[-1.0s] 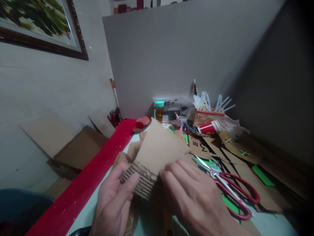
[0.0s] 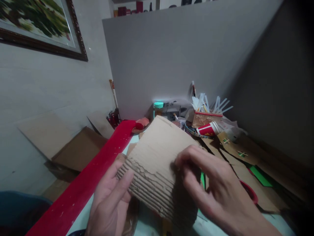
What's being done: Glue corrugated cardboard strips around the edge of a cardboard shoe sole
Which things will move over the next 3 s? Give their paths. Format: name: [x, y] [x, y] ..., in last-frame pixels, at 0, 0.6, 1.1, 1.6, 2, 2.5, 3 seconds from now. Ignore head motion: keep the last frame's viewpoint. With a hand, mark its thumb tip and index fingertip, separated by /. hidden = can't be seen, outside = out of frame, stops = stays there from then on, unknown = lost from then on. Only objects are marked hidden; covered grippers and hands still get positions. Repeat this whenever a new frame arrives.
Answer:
corrugated cardboard sheet: [161, 169] [158, 166] [161, 161] [166, 177] [164, 186] [174, 195] [172, 193]
left hand: [134, 166]/[130, 161] [138, 169]/[135, 165] [139, 171]/[137, 166] [144, 173]/[138, 164] [135, 162]/[134, 163] [148, 168]/[143, 153] [151, 174]/[149, 161]
right hand: [185, 166]/[184, 175] [173, 171]/[173, 181] [168, 183]/[159, 185] [183, 157]/[183, 163] [183, 161]/[186, 146] [201, 171]/[190, 162] [196, 170]/[188, 166]

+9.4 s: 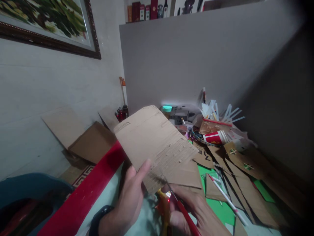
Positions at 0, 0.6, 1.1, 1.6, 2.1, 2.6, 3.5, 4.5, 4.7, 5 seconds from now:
corrugated cardboard sheet: [154, 146] [152, 144] [151, 143] [151, 144] [155, 153] [157, 161] [158, 164] [159, 168] [160, 169] [162, 170]
red-handled scissors: [179, 205] [178, 202] [181, 201] [184, 200] [181, 200] [182, 202] [179, 205] stops
left hand: [147, 161]/[147, 154] [148, 161]/[149, 155] [148, 159]/[149, 158] [150, 162]/[151, 159] [154, 167]/[156, 163] [152, 166]/[153, 161] [155, 170]/[153, 165] [149, 162]/[145, 155] [149, 161]/[144, 154] [151, 165]/[140, 151]
right hand: [165, 214]/[161, 203] [167, 211]/[164, 204] [171, 213]/[166, 200] [173, 210]/[169, 206] [166, 210]/[169, 212] [167, 204]/[170, 214] [167, 223]/[178, 204] [166, 214]/[180, 208] [167, 219]/[177, 206] [167, 223]/[177, 207]

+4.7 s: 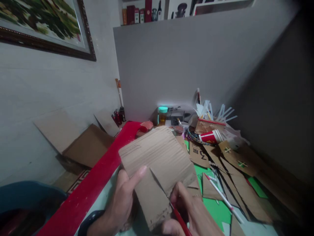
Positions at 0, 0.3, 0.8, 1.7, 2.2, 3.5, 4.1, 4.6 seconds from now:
corrugated cardboard sheet: [157, 170] [158, 171] [160, 171] [164, 172] [165, 176] [192, 216] stops
corrugated cardboard strip: hidden hidden hidden hidden hidden [162, 198] [158, 207] [165, 211]
red-handled scissors: [174, 208] [174, 208] [173, 209] [175, 209] [171, 209] [203, 163] [207, 177] [207, 177]
left hand: [144, 163]/[139, 156] [147, 167]/[136, 153] [150, 174]/[147, 159] [147, 175]/[146, 157] [148, 172]/[153, 166] [138, 155]/[145, 150] [161, 181]/[162, 174] [168, 197]/[169, 195]
right hand: [162, 223]/[173, 208] [162, 227]/[173, 209] [167, 228]/[168, 202] [162, 226]/[168, 202] [160, 223]/[168, 205] [204, 169]/[207, 169] [181, 183]/[177, 180] [174, 181]/[177, 199]

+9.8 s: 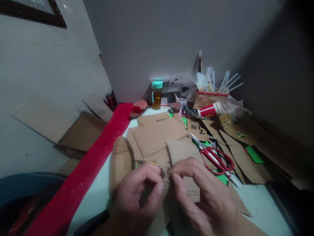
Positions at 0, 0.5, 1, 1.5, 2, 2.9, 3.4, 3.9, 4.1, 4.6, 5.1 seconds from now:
corrugated cardboard strip: [164, 206] [165, 204] [163, 203] [164, 204] [166, 205] [158, 194] [153, 191] [162, 215] outside outside outside
left hand: [162, 184]/[161, 193] [159, 182]/[164, 194] [162, 178]/[159, 188] [158, 181]/[158, 191] [163, 183]/[160, 189] [145, 164]/[143, 176] [140, 164]/[139, 177] [153, 185]/[145, 201] [157, 194]/[153, 219] [177, 208]/[168, 228] [222, 214]/[219, 226]
right hand: [176, 177]/[172, 183] [173, 176]/[175, 180] [171, 181]/[167, 189] [169, 185]/[164, 187] [176, 186]/[176, 189] [191, 171]/[196, 169] [205, 184]/[196, 185] [208, 230]/[209, 211] [176, 204]/[175, 209] [261, 216]/[240, 203] unknown

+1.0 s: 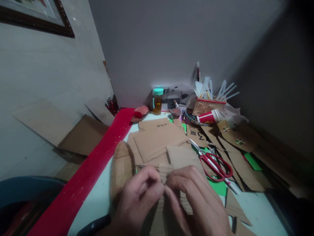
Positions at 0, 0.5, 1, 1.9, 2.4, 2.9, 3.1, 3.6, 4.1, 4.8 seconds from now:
corrugated cardboard strip: [163, 206] [164, 209] [166, 209] [158, 198] [154, 195] [162, 217] outside outside outside outside
left hand: [162, 182]/[159, 192] [158, 186]/[158, 195] [163, 188]/[160, 194] [146, 168]/[144, 180] [142, 168]/[141, 181] [153, 188]/[146, 203] [157, 197]/[154, 220] [175, 210]/[167, 229] [217, 216]/[214, 228] outside/[197, 192]
right hand: [171, 185]/[166, 193] [169, 190]/[164, 191] [176, 191]/[175, 193] [190, 176]/[194, 174] [202, 189]/[195, 190] [204, 231]/[205, 213] [175, 206]/[174, 211] [253, 219]/[234, 207] outside outside

